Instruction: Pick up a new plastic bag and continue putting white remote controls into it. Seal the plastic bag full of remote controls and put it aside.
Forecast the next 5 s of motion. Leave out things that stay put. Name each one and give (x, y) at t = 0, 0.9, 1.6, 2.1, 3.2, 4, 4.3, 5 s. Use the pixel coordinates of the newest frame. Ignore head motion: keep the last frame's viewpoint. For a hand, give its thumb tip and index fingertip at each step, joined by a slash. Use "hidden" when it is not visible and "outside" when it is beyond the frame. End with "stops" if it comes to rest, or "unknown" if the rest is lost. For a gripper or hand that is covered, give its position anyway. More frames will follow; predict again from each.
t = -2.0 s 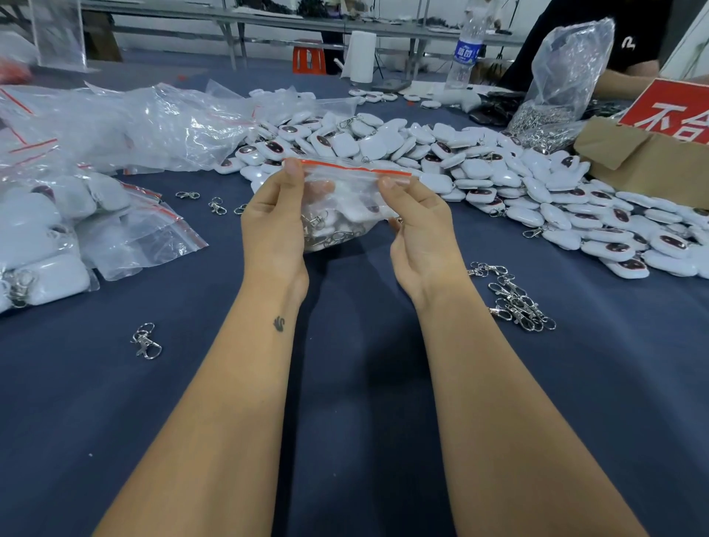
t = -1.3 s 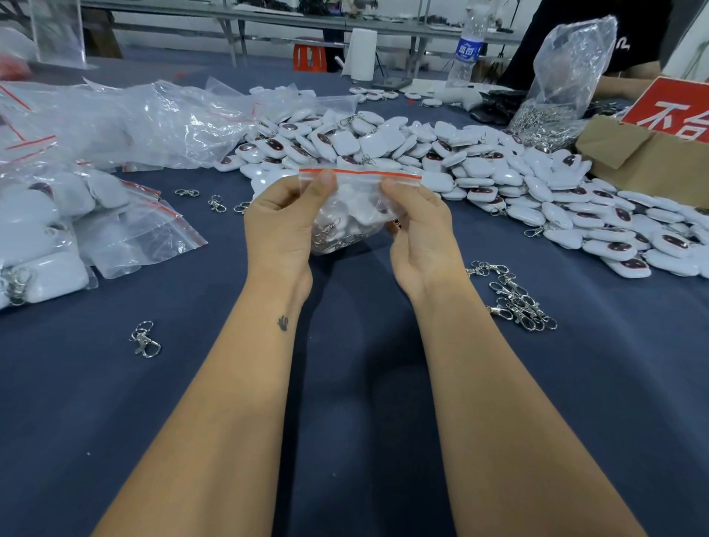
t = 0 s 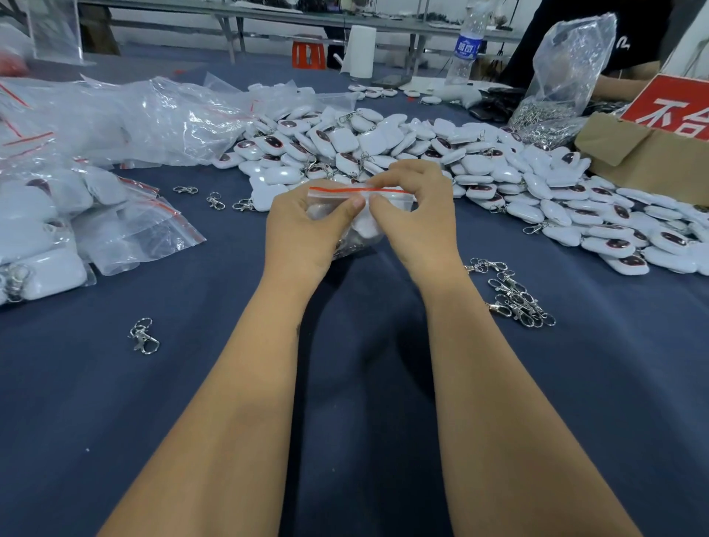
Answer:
filled clear zip bag of white remotes: (359, 217) (356, 219) (354, 220) (350, 224) (354, 213) (358, 209) (380, 183) (43, 120)
left hand: (359, 197)/(358, 187) (345, 200)/(357, 193) (346, 202)/(354, 194) (352, 212)/(359, 205) (334, 184)/(341, 186) (335, 181)/(335, 182) (370, 230)/(362, 177) (50, 122)/(1, 113)
right hand: (372, 200)/(364, 182) (376, 190)/(370, 180) (354, 194)/(356, 191) (354, 198)/(351, 196) (351, 186)/(357, 190) (390, 184)/(412, 211) (425, 163)/(428, 171) (136, 183)/(136, 141)

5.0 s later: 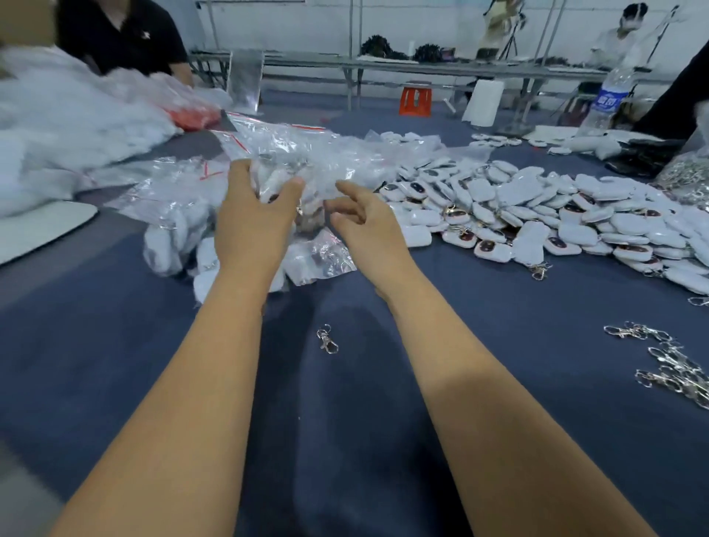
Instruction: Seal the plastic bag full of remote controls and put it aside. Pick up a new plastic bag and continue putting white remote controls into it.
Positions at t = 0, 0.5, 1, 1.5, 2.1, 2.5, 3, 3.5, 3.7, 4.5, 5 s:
filled clear zip bag of white remotes: (282, 172) (279, 226) stops
clear zip bag with red strip: (319, 257) (321, 256) (439, 275) (446, 196) (383, 254) (376, 252) (419, 243) (432, 239) (414, 248) (402, 253) (418, 259)
white keychain remote control: (528, 248) (528, 248) (528, 248) (528, 248) (528, 248) (528, 248) (528, 248) (519, 259) (512, 267) (502, 242) (499, 252)
left hand: (300, 176)/(267, 168) (378, 239)/(378, 221) (418, 245)/(407, 232) (432, 193)/(410, 137) (438, 264)/(423, 273) (458, 273)/(447, 254) (466, 260)/(475, 242) (419, 255)/(442, 246) (432, 257)/(446, 244) (454, 276)/(464, 256) (476, 262)/(497, 259)
right hand: (334, 220)/(335, 188) (377, 270)/(369, 279) (495, 266)/(485, 267) (523, 256)/(528, 233) (539, 271)/(537, 234) (516, 269)/(506, 260) (489, 262)/(479, 268) (510, 278)/(513, 249) (499, 274)/(512, 260) (496, 255)/(495, 235) (487, 262)/(493, 246)

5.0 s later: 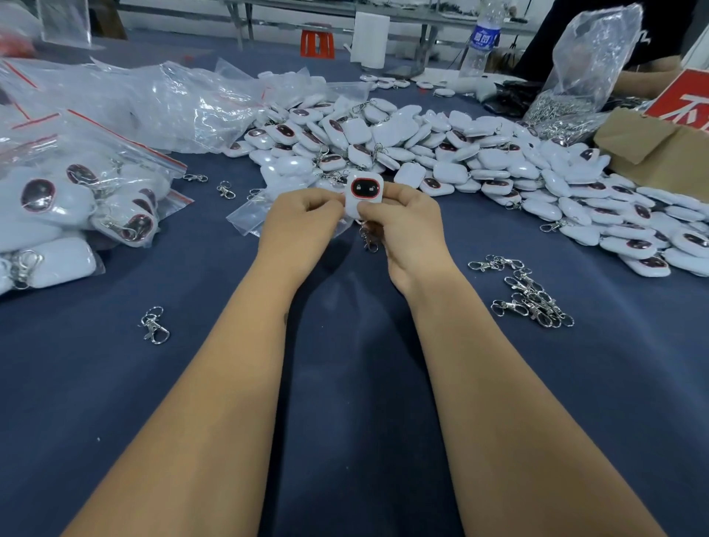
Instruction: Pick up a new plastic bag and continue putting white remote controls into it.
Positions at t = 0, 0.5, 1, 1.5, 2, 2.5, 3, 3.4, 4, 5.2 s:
clear zip bag with red strip: (282, 213) (284, 213) (285, 215) (285, 217) (291, 225) (302, 219) (307, 207) (269, 216) (242, 220) (263, 214)
white keychain remote control: (364, 195) (358, 196) (359, 197) (349, 200) (384, 185) (343, 200) (354, 208) hidden hidden hidden
white keychain remote control: hidden hidden hidden hidden hidden hidden hidden hidden (345, 219) (357, 196)
left hand: (341, 208)/(362, 202) (344, 204)/(357, 195) (351, 201)/(365, 203) (345, 198)/(351, 204) (337, 207)/(340, 186) (320, 176)/(336, 159) (310, 168)/(326, 151) (327, 187)/(336, 170) (298, 216)/(308, 197) (343, 197)/(356, 190)
right hand: (356, 208)/(360, 188) (361, 197)/(356, 188) (362, 196)/(356, 193) (352, 206)/(342, 197) (355, 196)/(367, 174) (325, 208)/(341, 196) (323, 203)/(341, 212) (335, 236)/(315, 237) (343, 220)/(337, 216) (355, 210)/(352, 191)

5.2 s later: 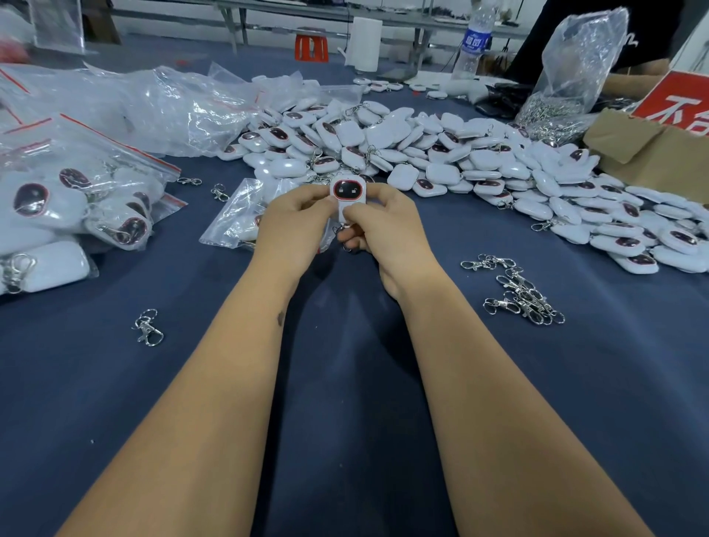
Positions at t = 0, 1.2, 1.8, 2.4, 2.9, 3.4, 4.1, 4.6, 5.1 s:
clear zip bag with red strip: (257, 216) (261, 215) (261, 215) (266, 220) (275, 210) (245, 212) (232, 217) (238, 216) (246, 216)
white keychain remote control: (349, 197) (349, 199) (343, 200) (350, 181) (320, 208) hidden hidden hidden hidden
white keychain remote control: (359, 182) (359, 182) (359, 182) (359, 182) (359, 182) (359, 182) (354, 198) (363, 191) (357, 200)
left hand: (336, 198)/(349, 191) (344, 204)/(348, 211) (339, 193)/(341, 193) (315, 198)/(314, 173) (293, 177)/(296, 157) (295, 222)/(316, 211) (306, 218)/(324, 217) (321, 201)/(338, 207) (341, 193)/(354, 195)
right hand: (349, 211)/(344, 193) (351, 198)/(346, 197) (348, 203)/(338, 197) (354, 184)/(348, 179) (335, 209)/(322, 205) (336, 231)/(308, 233) (348, 198)/(360, 189) (373, 189)/(358, 182) (352, 220)/(359, 195)

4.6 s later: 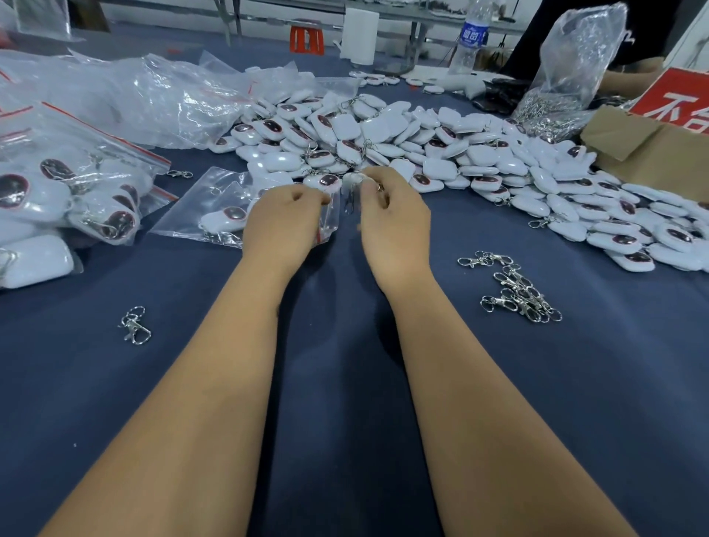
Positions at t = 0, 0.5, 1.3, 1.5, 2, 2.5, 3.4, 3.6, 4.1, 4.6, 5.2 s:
clear zip bag with red strip: (230, 210) (238, 211) (237, 211) (237, 211) (237, 211) (237, 211) (240, 211) (244, 211) (266, 201) (260, 213) (242, 209)
white keychain remote control: (359, 186) (353, 196) (350, 197) (354, 197) (352, 200) (347, 201) (365, 166) (332, 190) (314, 210) hidden hidden
left hand: (316, 196)/(334, 202) (336, 188)/(350, 190) (338, 195)/(348, 184) (340, 196)/(354, 179) (340, 198)/(356, 181) (336, 196)/(340, 187) (317, 194)/(321, 200) (299, 182)/(305, 186) (288, 162)/(293, 159) (325, 223)/(322, 227) (337, 225)/(328, 218)
right hand: (369, 184)/(354, 177) (348, 216)/(355, 190) (345, 214)/(348, 194) (354, 199)/(344, 188) (351, 198)/(341, 192) (349, 213)/(332, 195) (354, 182)/(362, 169) (331, 201)/(335, 192) (342, 195)/(330, 194) (379, 213)/(355, 206) (332, 192)/(308, 174)

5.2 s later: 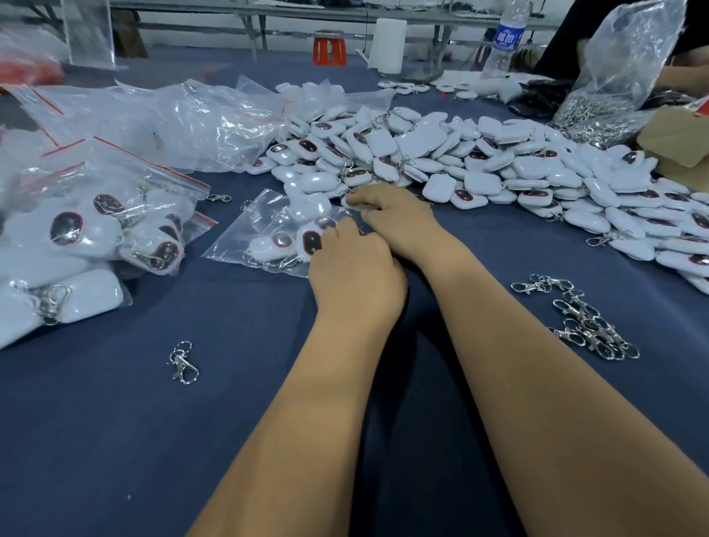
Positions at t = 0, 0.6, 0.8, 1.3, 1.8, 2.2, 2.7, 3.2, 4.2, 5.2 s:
clear zip bag with red strip: (282, 236) (261, 239) (261, 239) (261, 239) (261, 239) (261, 239) (261, 239) (261, 239) (270, 242) (290, 236)
white keychain remote control: (357, 200) (405, 215) (404, 225) (396, 223) (395, 226) (396, 230) (393, 228) (390, 229) (432, 201) hidden
left hand: (378, 249)/(367, 239) (363, 224)/(363, 185) (393, 238)/(408, 206) (388, 231)/(395, 218) (375, 231)/(395, 209) (382, 233)/(402, 208) (380, 225)/(391, 206) (378, 220)/(392, 208) (348, 247)/(351, 266) (340, 194)/(353, 197)
right hand: (370, 212)/(345, 194) (401, 229)/(417, 187) (407, 242)/(426, 190) (388, 235)/(390, 214) (383, 239)/(385, 219) (398, 223)/(386, 216) (396, 224)/(384, 217) (394, 229)/(382, 220) (403, 211)/(411, 193) (348, 246)/(346, 223)

